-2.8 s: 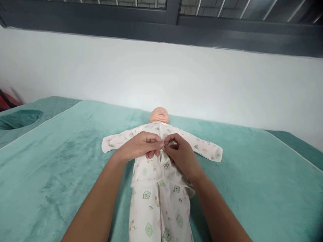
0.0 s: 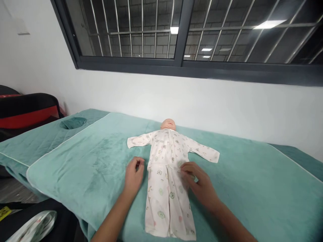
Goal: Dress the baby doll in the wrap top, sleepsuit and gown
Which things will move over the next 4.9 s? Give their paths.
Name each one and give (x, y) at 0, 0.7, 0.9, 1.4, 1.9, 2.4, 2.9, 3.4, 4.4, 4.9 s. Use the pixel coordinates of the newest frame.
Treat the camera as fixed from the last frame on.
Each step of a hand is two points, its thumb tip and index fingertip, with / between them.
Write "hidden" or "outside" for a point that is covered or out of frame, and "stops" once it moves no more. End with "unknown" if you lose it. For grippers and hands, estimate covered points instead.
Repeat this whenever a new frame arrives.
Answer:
left hand: (142, 165)/(145, 166) (129, 141)/(131, 134) (126, 141)/(129, 136) (130, 144)/(134, 135) (136, 143)/(134, 137) (129, 141)/(125, 139) (124, 144)/(123, 140) (131, 142)/(131, 139) (146, 168)/(149, 160) (145, 186)/(148, 182)
right hand: (182, 173)/(179, 173) (210, 148)/(210, 146) (211, 146)/(211, 144) (210, 146)/(210, 141) (201, 148)/(199, 144) (200, 149)/(200, 144) (200, 149)/(200, 144) (200, 149)/(200, 144) (187, 174)/(185, 175) (195, 210)/(192, 199)

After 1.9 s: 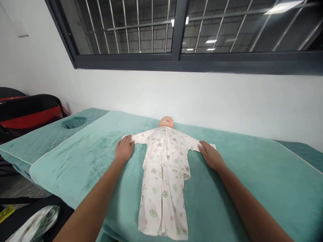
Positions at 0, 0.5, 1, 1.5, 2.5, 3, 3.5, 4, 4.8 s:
left hand: (133, 141)/(131, 136) (126, 140)/(123, 137) (121, 143)/(121, 139) (128, 141)/(129, 138) (142, 167)/(145, 159) (139, 185)/(143, 181) (148, 232)/(151, 219) (145, 237)/(149, 226) (142, 163)/(142, 160)
right hand: (200, 147)/(199, 142) (199, 147)/(199, 142) (199, 147)/(199, 142) (199, 148)/(199, 142) (183, 174)/(180, 174) (188, 211)/(186, 199) (176, 241)/outside outside (187, 165)/(187, 159)

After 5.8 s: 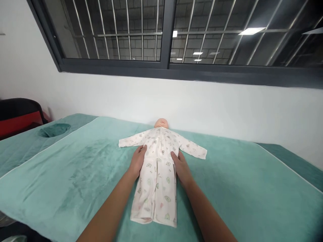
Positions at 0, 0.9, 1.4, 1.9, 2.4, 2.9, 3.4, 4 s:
left hand: (147, 146)/(149, 146) (144, 145)/(145, 140) (146, 142)/(146, 137) (147, 143)/(147, 138) (134, 152)/(136, 147) (128, 162)/(131, 156) (152, 218)/(159, 214) (142, 219)/(150, 214)
right hand: (173, 153)/(174, 147) (176, 148)/(180, 140) (172, 143)/(173, 138) (172, 143)/(174, 140) (184, 154)/(184, 149) (181, 168)/(179, 168) (171, 223)/(163, 210) (181, 228)/(173, 230)

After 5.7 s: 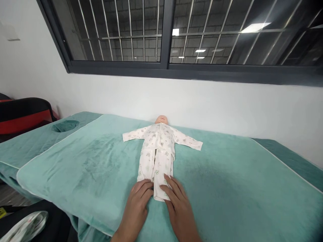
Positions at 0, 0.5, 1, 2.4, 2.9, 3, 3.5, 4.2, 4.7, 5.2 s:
white gown with teal prints: (25, 227) (25, 227) (25, 227) (25, 227) (12, 241) (27, 227) (98, 162) (189, 155) (204, 164) (204, 164)
left hand: (140, 200)/(156, 194) (144, 191)/(148, 182) (141, 189)/(141, 173) (115, 214)/(119, 199) outside unknown
right hand: (170, 196)/(160, 189) (160, 190)/(168, 177) (170, 191)/(171, 174) (166, 201)/(167, 184) unknown

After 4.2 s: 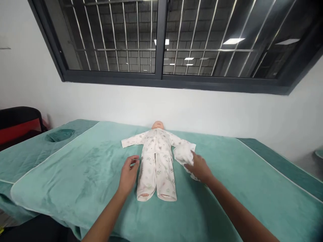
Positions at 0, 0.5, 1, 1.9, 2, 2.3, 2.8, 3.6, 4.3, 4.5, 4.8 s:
white gown with teal prints: (185, 157) (198, 163) stops
left hand: (138, 160)/(139, 158) (153, 132)/(156, 129) (155, 132)/(158, 129) (154, 132)/(157, 129) (154, 132)/(157, 129) (154, 132)/(158, 130) (154, 132)/(158, 129) (154, 136)/(158, 133) (153, 136)/(159, 133) (153, 137)/(159, 132) (153, 137)/(158, 137)
right hand: (187, 159)/(192, 148) (162, 132)/(162, 131) (161, 130)/(159, 130) (160, 130)/(157, 129) (160, 129)/(158, 129) (157, 129)/(159, 131) (161, 129)/(160, 131) (159, 135)/(161, 135) (161, 135)/(160, 136) (161, 134)/(160, 135) (164, 135)/(165, 138)

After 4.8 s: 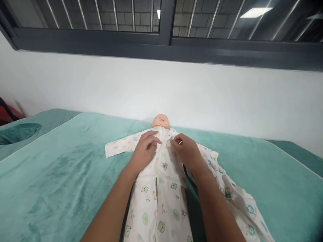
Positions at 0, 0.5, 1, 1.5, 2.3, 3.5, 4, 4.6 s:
white printed wrap top: (161, 153) (159, 154) (161, 154) (163, 153) (162, 147) (162, 146) (163, 145) (165, 143)
left hand: (154, 144)/(161, 144) (158, 147)/(162, 148) (159, 147)/(163, 149) (163, 147)/(160, 137) (132, 135)/(132, 137) (140, 139)/(143, 132) (133, 137)/(136, 132) (133, 136)/(135, 132)
right hand: (172, 142)/(173, 147) (164, 153)/(166, 157) (166, 148)/(164, 151) (171, 142)/(170, 145) (204, 156)/(207, 153) (171, 139)/(168, 135) (183, 141)/(178, 135) (138, 138)/(138, 137)

